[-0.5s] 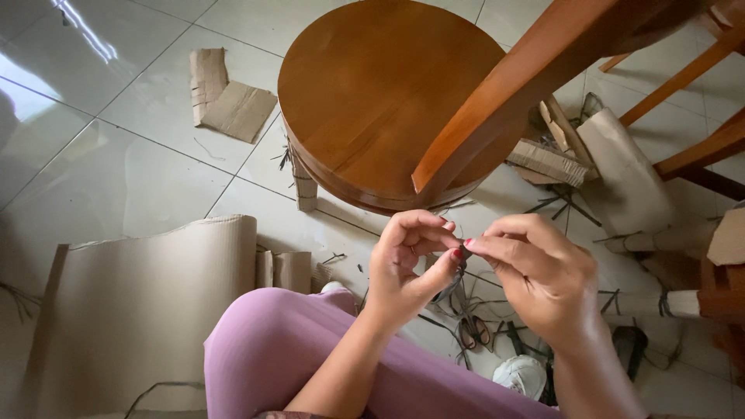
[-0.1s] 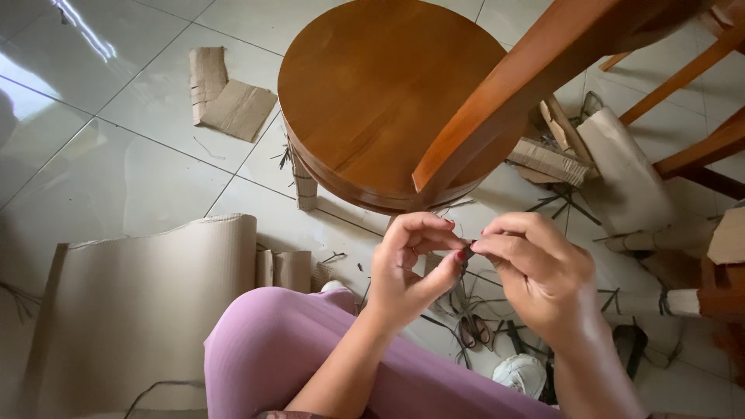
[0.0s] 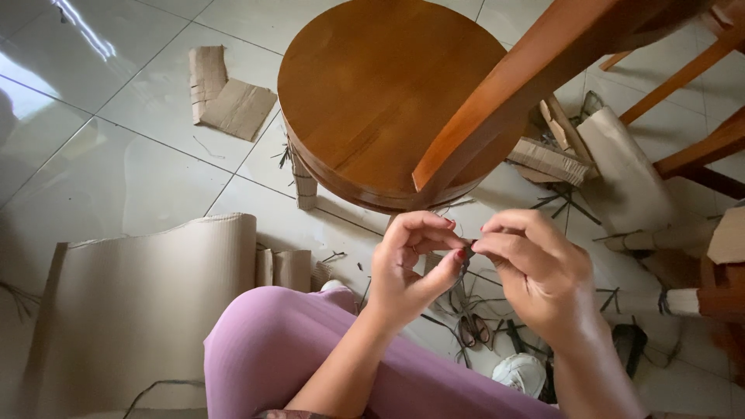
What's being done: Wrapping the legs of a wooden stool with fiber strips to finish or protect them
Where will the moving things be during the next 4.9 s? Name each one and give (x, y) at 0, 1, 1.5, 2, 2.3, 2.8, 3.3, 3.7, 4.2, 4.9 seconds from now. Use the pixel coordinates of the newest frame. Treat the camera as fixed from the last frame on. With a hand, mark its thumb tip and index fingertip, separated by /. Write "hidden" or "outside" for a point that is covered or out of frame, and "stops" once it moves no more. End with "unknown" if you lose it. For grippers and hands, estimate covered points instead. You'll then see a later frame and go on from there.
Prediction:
dark fiber strip bundle: (463, 261) (477, 269) (481, 273) (468, 258) (466, 244) (460, 248) (466, 242) (460, 245) (456, 251) (434, 221)
left hand: (460, 260)/(443, 224) (470, 262)/(463, 234) (469, 255)/(468, 252) (458, 241)/(460, 237) (462, 237)/(463, 235) (446, 235)/(449, 226) (454, 239)/(447, 221) (456, 240)/(437, 208) (456, 233)/(456, 233) (398, 207)/(402, 204)
right hand: (491, 252)/(478, 245) (496, 251)/(475, 264) (492, 251)/(476, 260) (486, 244)/(476, 257) (462, 256)/(483, 251) (473, 241)/(469, 252) (470, 241)/(469, 229) (464, 238)/(466, 243) (473, 241)/(472, 249) (494, 211)/(494, 216)

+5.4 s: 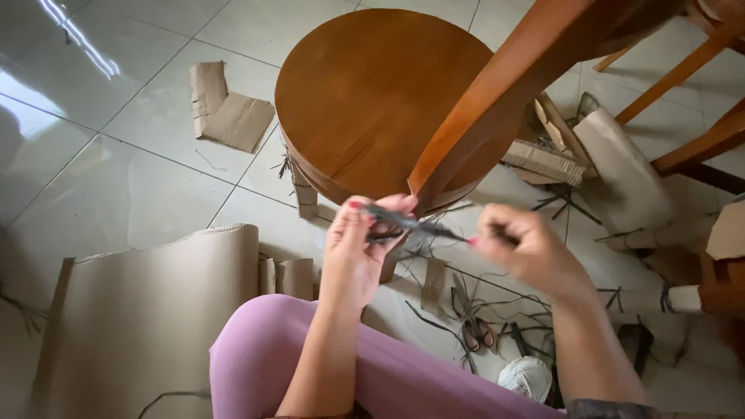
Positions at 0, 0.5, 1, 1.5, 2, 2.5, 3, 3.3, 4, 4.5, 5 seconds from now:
dark fiber strip bundle: (410, 223) (443, 247) (375, 237) (332, 205) (421, 231) (451, 229) (452, 238) (451, 237) (408, 215) (417, 218) (512, 260)
dark frayed fiber strip: (460, 297) (460, 297) (460, 297) (460, 297) (489, 222) (517, 236) (542, 225) (530, 214) (497, 210) (600, 187) outside
left hand: (347, 201)/(369, 206) (414, 263)/(406, 274) (328, 195)/(338, 206) (312, 196)/(318, 211) (436, 251)/(427, 225) (470, 248)/(470, 244) (462, 250)/(459, 238) (452, 245)/(453, 240) (441, 221)/(439, 229) (438, 216)/(445, 221) (528, 228)/(534, 234)
right hand: (473, 238)/(487, 243) (532, 185)/(529, 218) (443, 257)/(450, 269) (449, 284)/(455, 291) (437, 257)/(432, 250) (444, 254)/(433, 248) (438, 245)/(435, 257) (435, 246)/(440, 263) (439, 301)/(408, 257) (516, 255)/(512, 270) outside

